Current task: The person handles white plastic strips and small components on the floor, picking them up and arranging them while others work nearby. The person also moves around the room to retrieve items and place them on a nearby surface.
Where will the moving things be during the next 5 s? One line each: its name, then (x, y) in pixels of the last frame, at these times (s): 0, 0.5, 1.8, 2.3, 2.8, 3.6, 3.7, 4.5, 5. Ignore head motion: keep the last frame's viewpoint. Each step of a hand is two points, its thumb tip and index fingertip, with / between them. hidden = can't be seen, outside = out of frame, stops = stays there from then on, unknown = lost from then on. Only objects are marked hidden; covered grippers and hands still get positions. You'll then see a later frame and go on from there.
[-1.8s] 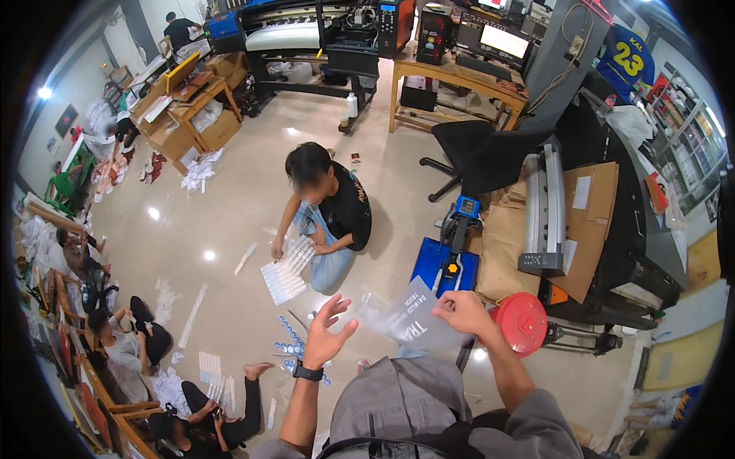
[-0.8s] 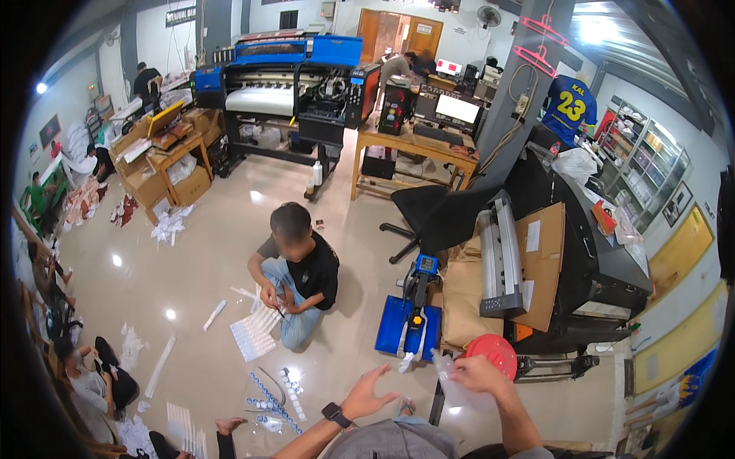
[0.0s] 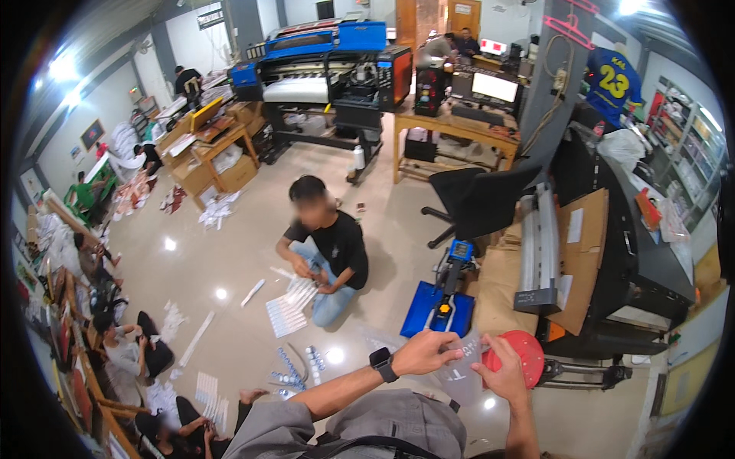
translucent printed film sheet: (457, 367) (445, 373) (439, 391) stops
left hand: (462, 354)/(456, 352) (443, 353)/(436, 347) (436, 367)/(427, 356) (432, 371)/(426, 357) (433, 370)/(425, 363) (430, 372)/(426, 360) (430, 372)/(426, 360) (428, 365)/(424, 351) (430, 365)/(423, 352)
right hand: (472, 365)/(487, 338) (458, 358)/(456, 347) (447, 384)/(448, 369) (448, 392)/(442, 381) (453, 392)/(444, 384) (451, 399)/(443, 391) (450, 399)/(444, 390) (451, 395)/(440, 390) (453, 391)/(445, 383)

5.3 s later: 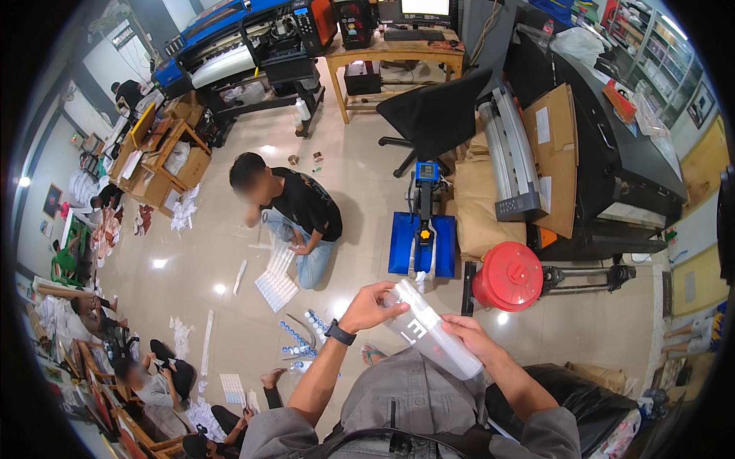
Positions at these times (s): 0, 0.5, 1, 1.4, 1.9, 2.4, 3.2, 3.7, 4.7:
translucent printed film sheet: (431, 332) (424, 326) (430, 310) (441, 298) (433, 309) (432, 313) (471, 308) (504, 295) (475, 267)
left hand: (407, 305)/(399, 289) (402, 300)/(396, 287) (412, 277)/(406, 265) (423, 265)/(415, 252) (421, 270)/(417, 264) (426, 273)/(424, 264) (471, 275)/(462, 261) (495, 269)/(483, 260) (470, 296)/(462, 286)
right hand: (442, 327)/(434, 321) (438, 328)/(431, 322) (449, 303)/(439, 299) (459, 291)/(445, 295) (445, 310)/(447, 291) (451, 304)/(447, 299) (486, 298)/(474, 294) (508, 293)/(494, 289) (490, 217)/(462, 238)

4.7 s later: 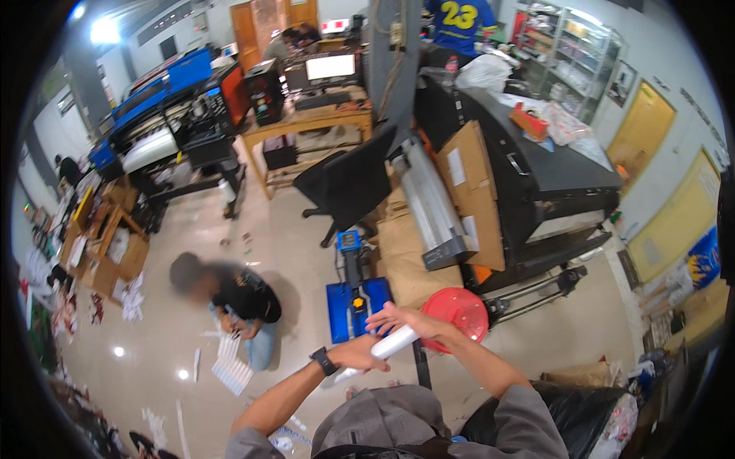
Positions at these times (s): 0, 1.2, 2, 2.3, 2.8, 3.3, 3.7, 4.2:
translucent printed film sheet: (388, 345) (384, 263) (379, 220) (377, 225) (381, 240) (382, 249) (381, 256) (393, 268)
red tape dispenser: (529, 123) (529, 123) (528, 122) (534, 123) (538, 139) stops
left hand: (390, 371)/(382, 362) (399, 279)/(399, 282) (394, 233)/(395, 235) (392, 237)/(392, 240) (395, 251)/(394, 256) (394, 259)/(396, 264) (394, 264)/(396, 269) (404, 265)/(401, 268)
right hand: (388, 301)/(371, 320) (528, 143)/(532, 140) (523, 117)/(542, 115) (525, 127)/(543, 120) (549, 140)/(551, 152) (548, 139)/(543, 145) (554, 141)/(548, 141) (550, 156)/(552, 160)

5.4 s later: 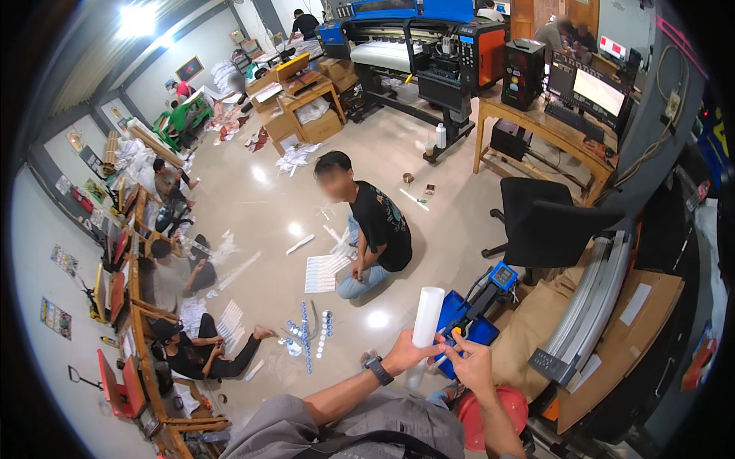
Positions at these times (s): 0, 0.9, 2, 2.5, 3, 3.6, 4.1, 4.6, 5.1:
translucent printed film sheet: (424, 335) (345, 313) (340, 294) (331, 302) (309, 306) (265, 339) (314, 320) (466, 416) outside
black-handled scissors: hidden hidden hidden (334, 241) (334, 241) (342, 253) (376, 330) hidden outside
left hand: (444, 348)/(443, 343) (339, 317)/(340, 317) (326, 313)/(332, 311) (312, 301)/(325, 308) (286, 295)/(303, 302) (251, 324)/(262, 329) (307, 313)/(313, 322) (467, 434)/(459, 434) outside
right hand: (448, 348)/(452, 338) (346, 300)/(362, 293) (310, 299)/(321, 281) (314, 302)/(320, 303) (335, 280)/(338, 281) (345, 263)/(347, 271) (381, 354)/(379, 353) outside outside

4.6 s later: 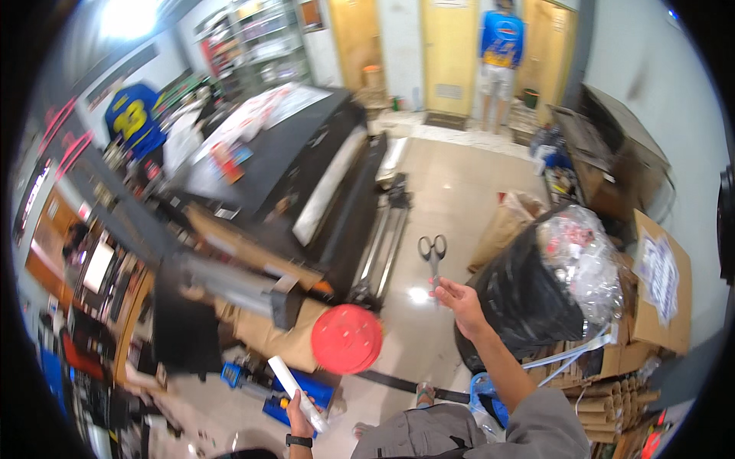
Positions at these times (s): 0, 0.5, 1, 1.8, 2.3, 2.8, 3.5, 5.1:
translucent printed film sheet: (296, 392) (364, 260) (439, 132) (495, 97) (578, 91) (603, 95) stops
black-handled scissors: (434, 259) (461, 248) (507, 165) (509, 96) (572, 85) (599, 94) (553, 90) (533, 91)
left hand: (294, 392)/(305, 395) (362, 261)/(369, 268) (442, 134)/(441, 139) (497, 92)/(498, 97) (527, 91)/(528, 96) (551, 98)/(551, 103) (591, 117)/(595, 119) (594, 121)/(596, 124)
right hand: (440, 287)/(436, 281) (455, 244)/(450, 249) (502, 169)/(500, 177) (502, 100)/(502, 105) (569, 88)/(573, 91) (596, 92)/(601, 93) (556, 92)/(556, 92) (534, 94)/(531, 98)

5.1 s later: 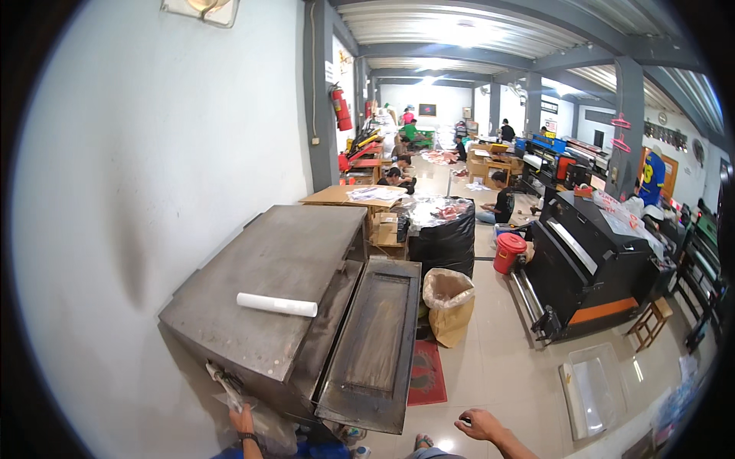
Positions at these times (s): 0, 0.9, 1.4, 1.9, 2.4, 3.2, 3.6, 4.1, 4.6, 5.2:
black-handled scissors: (466, 420) (468, 419) (492, 430) (515, 449) (494, 451) (513, 417) (513, 415) (461, 434) (378, 423) (371, 392)
long clear plastic sleeve: (262, 422) (262, 424) (385, 436) (439, 445) (435, 430) (415, 442) (423, 436) (360, 439) (294, 436) (283, 444)
left hand: (245, 401)/(238, 401) outside outside/(469, 453) (479, 432)/(474, 424) (424, 420)/(415, 412) (494, 437)/(489, 432) (502, 433)/(494, 433) (441, 456)/(437, 455) outside outside
right hand: (456, 424)/(461, 420) (464, 423)/(467, 420) (482, 436)/(478, 440) (515, 457)/(514, 454) (494, 457)/(490, 455) (503, 428)/(499, 423) (505, 426)/(500, 420) (454, 446)/(450, 439) (370, 431)/(371, 421) (297, 308)/(294, 293)

